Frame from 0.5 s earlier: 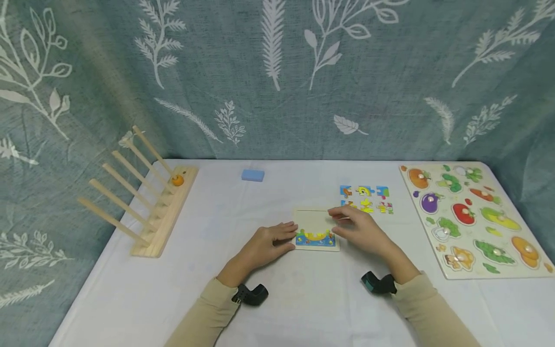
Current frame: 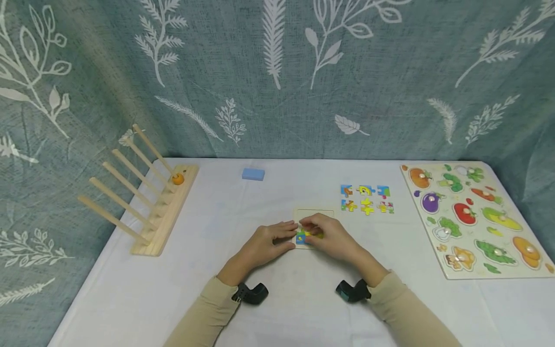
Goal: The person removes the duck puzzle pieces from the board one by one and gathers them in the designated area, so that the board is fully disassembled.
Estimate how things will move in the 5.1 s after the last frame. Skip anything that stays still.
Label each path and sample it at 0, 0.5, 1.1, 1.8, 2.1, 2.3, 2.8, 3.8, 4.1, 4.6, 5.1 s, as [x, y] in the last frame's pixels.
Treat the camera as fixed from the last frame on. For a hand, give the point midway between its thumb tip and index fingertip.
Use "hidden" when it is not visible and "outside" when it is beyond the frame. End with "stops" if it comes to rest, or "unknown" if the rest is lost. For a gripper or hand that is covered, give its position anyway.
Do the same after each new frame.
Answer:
blue and green duck puzzle corner piece: [300, 238] [300, 236] [300, 237] [301, 234] [311, 227] [327, 223] [346, 221] stops
right hand: [291, 229] [289, 230] [289, 236] [289, 230] [299, 222] [315, 219] [333, 218] [324, 222] [316, 226] [299, 234] [300, 236]

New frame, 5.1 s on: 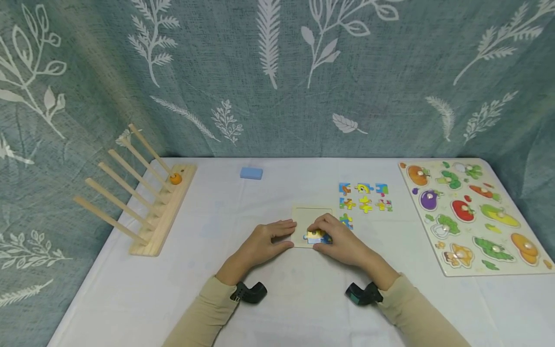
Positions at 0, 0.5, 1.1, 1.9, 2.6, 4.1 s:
yellow and blue duck puzzle edge piece: [314, 237] [313, 236] [316, 231] [367, 220] stops
right hand: [298, 236] [299, 235] [302, 226] [351, 217] [354, 220] [313, 233]

